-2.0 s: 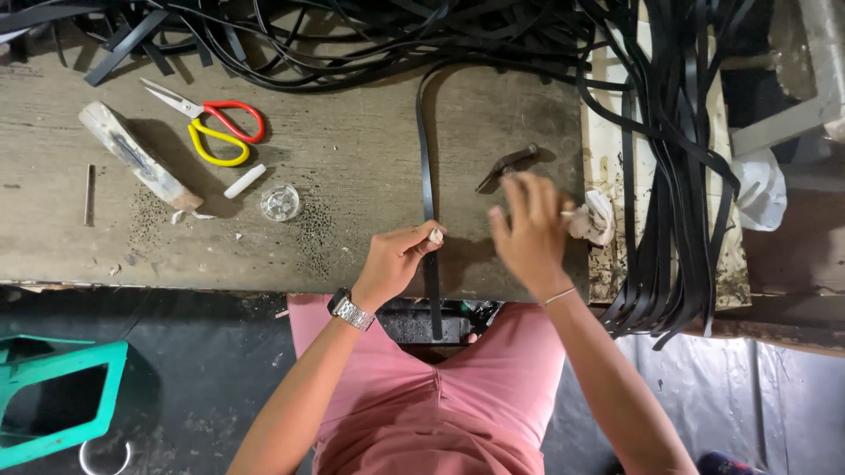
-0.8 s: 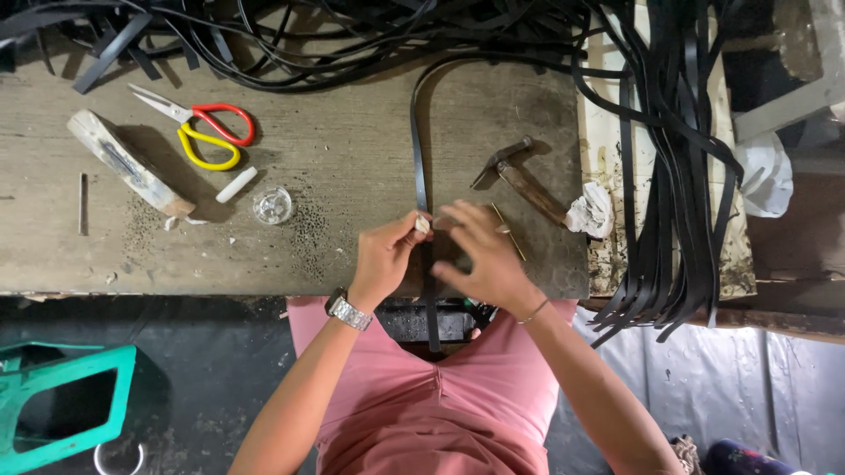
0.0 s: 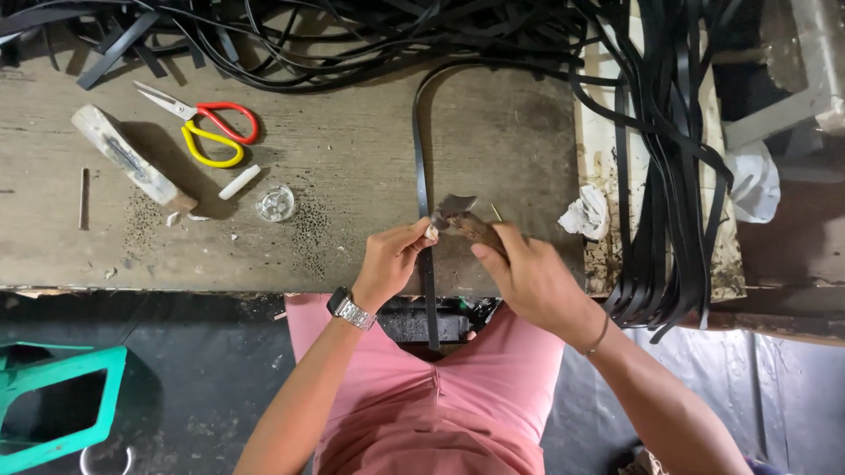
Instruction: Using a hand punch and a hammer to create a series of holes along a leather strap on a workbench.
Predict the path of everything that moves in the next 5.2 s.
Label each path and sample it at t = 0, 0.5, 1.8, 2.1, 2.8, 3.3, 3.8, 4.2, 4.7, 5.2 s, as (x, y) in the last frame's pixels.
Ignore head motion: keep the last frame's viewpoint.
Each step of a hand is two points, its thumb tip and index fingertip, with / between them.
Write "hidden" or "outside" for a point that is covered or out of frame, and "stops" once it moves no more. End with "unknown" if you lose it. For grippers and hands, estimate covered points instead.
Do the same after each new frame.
wooden-handled hammer: (473, 228) (506, 200) (524, 191) (524, 191) (508, 191) (495, 215) (511, 179) (522, 185) (522, 185) (510, 176)
metal hand punch with white wrapping: (432, 232) (430, 234) (412, 213) (414, 214) (424, 228) (428, 230) (426, 228) (399, 208) (409, 213) (420, 227)
left hand: (430, 238)/(434, 219) (434, 237)/(438, 219) (411, 213)/(408, 196) (415, 217)/(410, 197) (429, 233)/(432, 214) (428, 236)/(432, 217) (428, 232)/(433, 215) (396, 209)/(397, 189) (408, 215)/(412, 197) (426, 229)/(430, 213)
right hand: (473, 254)/(487, 241) (496, 216)/(510, 204) (417, 267)/(429, 227) (417, 269)/(427, 224) (505, 208)/(514, 206) (482, 242)/(493, 238) (514, 198)/(522, 178) (418, 258)/(426, 217) (418, 266)/(426, 228) (502, 200)/(517, 166)

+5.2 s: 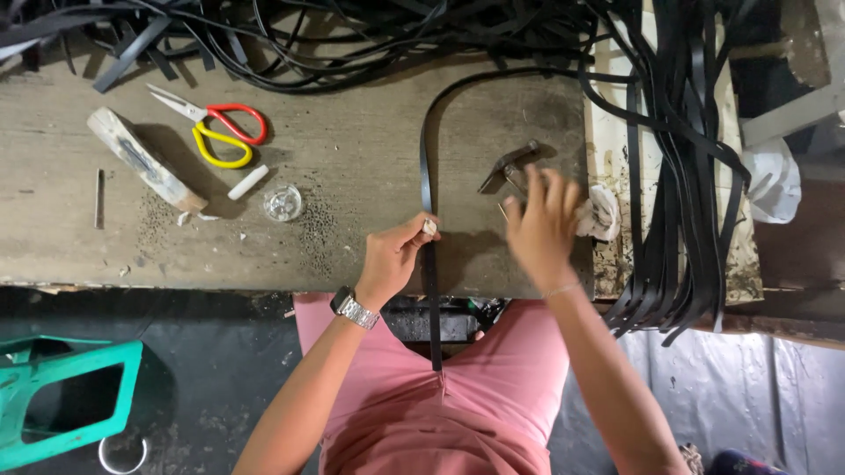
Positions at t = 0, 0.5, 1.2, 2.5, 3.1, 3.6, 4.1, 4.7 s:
wooden-handled hammer: (520, 177) (489, 222) (509, 192) (528, 192) (528, 192) (501, 207) (471, 225) (530, 188)
left hand: (434, 231)/(439, 214) (434, 237)/(442, 221) (435, 236)/(439, 217) (418, 217)/(419, 199) (430, 224)/(435, 209) (436, 234)/(438, 215) (430, 236)/(439, 222) (436, 230)/(439, 210)
right hand: (512, 201)/(527, 167) (484, 246)/(492, 225) (501, 206)/(519, 187) (423, 269)/(433, 228) (461, 234)/(464, 209) (486, 232)/(508, 240) (462, 259)/(482, 236) (440, 245)/(444, 202)

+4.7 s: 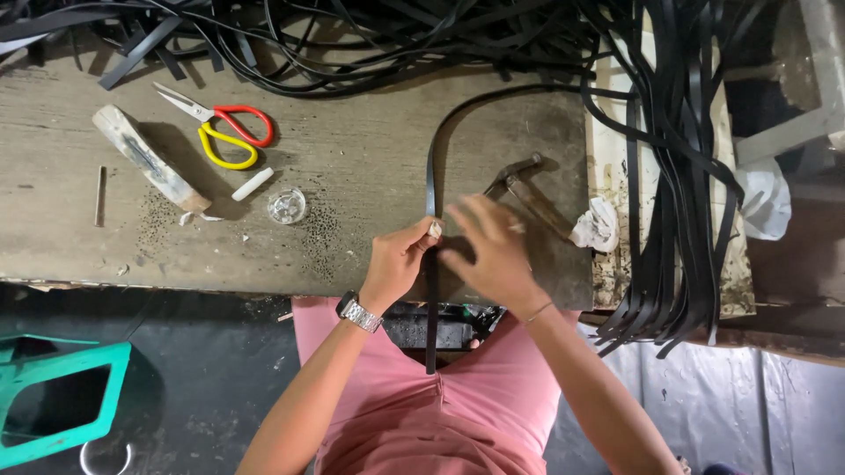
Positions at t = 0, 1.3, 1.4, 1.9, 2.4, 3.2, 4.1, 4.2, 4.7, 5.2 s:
wooden-handled hammer: (532, 198) (532, 198) (532, 198) (532, 198) (517, 196) (507, 203) (529, 194) stops
metal hand punch with white wrapping: (434, 231) (420, 216) (419, 216) (426, 220) (432, 230) (434, 232) (414, 214) stops
left hand: (439, 236)/(442, 217) (414, 222)/(414, 203) (418, 219)/(420, 202) (428, 225)/(432, 209) (432, 235)/(437, 215) (436, 238)/(441, 220) (409, 219)/(404, 201) (411, 219)/(405, 200) (416, 222)/(412, 203) (415, 222)/(418, 205)
right hand: (442, 252)/(447, 209) (420, 276)/(435, 230) (420, 276)/(435, 230) (429, 267)/(440, 227) (510, 218)/(522, 218) (496, 218)/(515, 202) (422, 269)/(430, 227) stops

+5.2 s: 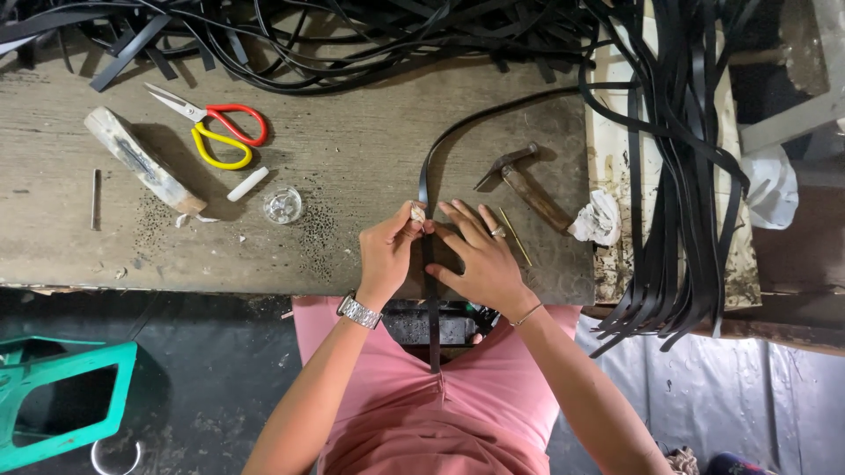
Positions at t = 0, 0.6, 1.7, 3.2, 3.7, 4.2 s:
metal hand punch with white wrapping: (417, 215) (424, 219) (432, 229) (427, 225) (412, 215) (418, 220)
left hand: (413, 221)/(416, 204) (421, 224)/(424, 206) (430, 233)/(430, 212) (426, 231)/(429, 213) (411, 218)/(406, 197) (420, 222)/(422, 202)
right hand: (422, 269)/(431, 226) (422, 268)/(432, 225) (516, 220)/(536, 230) (423, 255)/(430, 209) (418, 276)/(427, 234) (416, 277)/(428, 234)

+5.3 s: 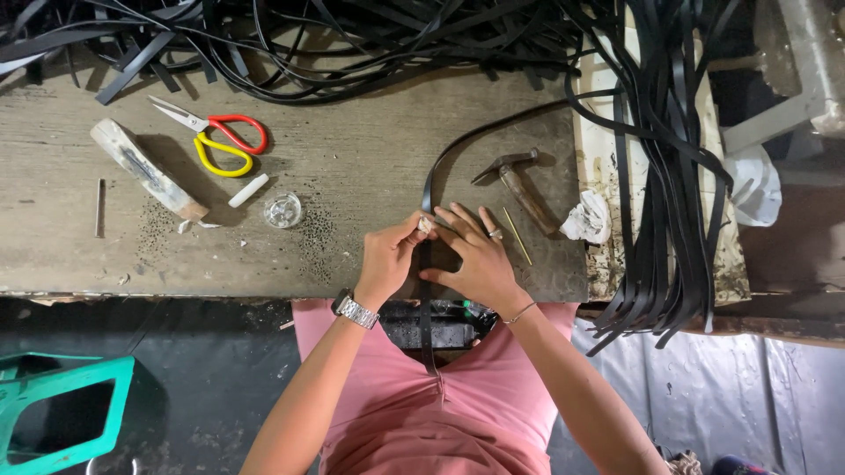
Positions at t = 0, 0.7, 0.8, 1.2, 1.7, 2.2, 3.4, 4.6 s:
wooden-handled hammer: (523, 191) (519, 186) (504, 201) (503, 226) (519, 183) (526, 192) stops
metal hand punch with white wrapping: (425, 226) (430, 230) (429, 230) (430, 230) (429, 229) (373, 216) (371, 285) (435, 332)
black leather strap: (428, 187) (425, 188) (425, 188) (425, 188) (425, 188) (426, 187) (389, 214) (441, 188)
left hand: (422, 232)/(426, 218) (432, 234)/(436, 216) (431, 234)/(436, 217) (431, 234)/(438, 220) (434, 231)/(439, 214) (369, 216)/(381, 206) (370, 286)/(378, 275) (430, 341)/(437, 325)
right hand: (415, 280)/(431, 228) (521, 208)/(528, 205) (505, 233)/(522, 242) (505, 259)/(511, 255) (521, 205)/(534, 189) (419, 259)/(430, 213) (377, 307)/(386, 276) (431, 280)/(439, 218)

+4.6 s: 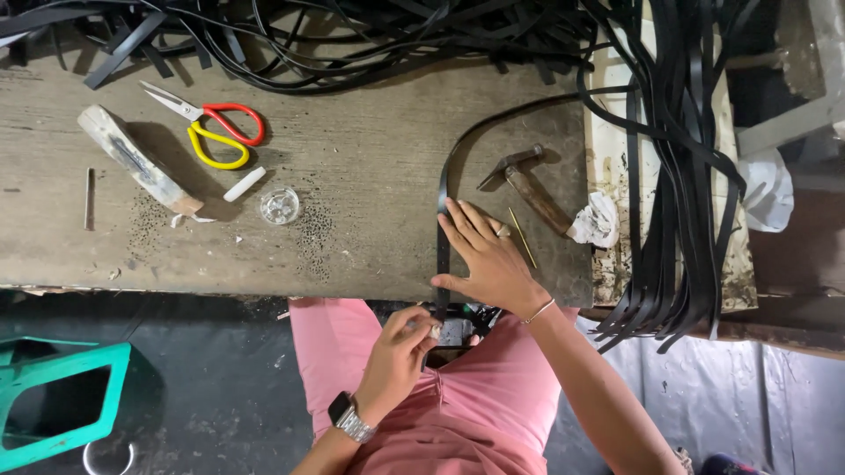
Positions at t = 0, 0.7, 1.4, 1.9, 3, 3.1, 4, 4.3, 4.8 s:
wooden-handled hammer: (532, 191) (532, 191) (532, 191) (532, 191) (482, 220) (487, 213) (527, 195) stops
metal hand punch with white wrapping: (433, 332) (427, 206) (430, 205) (437, 222) (443, 224) (441, 225) (402, 246) (419, 326) (414, 318)
black leather strap: (444, 185) (438, 179) (439, 178) (441, 181) (441, 181) (441, 181) (439, 188) (438, 197) (444, 215)
left hand: (427, 341)/(435, 326) (429, 209)/(421, 192) (430, 210)/(426, 192) (441, 226)/(444, 214) (444, 227)/(447, 220) (444, 228)/(448, 214) (401, 240)/(412, 259) (425, 327)/(431, 325) (415, 318)/(429, 305)
right hand: (431, 281)/(440, 215) (421, 288)/(437, 221) (421, 287)/(439, 222) (435, 267)/(448, 228) (479, 254)/(502, 251) (493, 239)/(506, 244) (442, 247)/(443, 213) (451, 251)/(442, 219) (446, 300)/(439, 273)

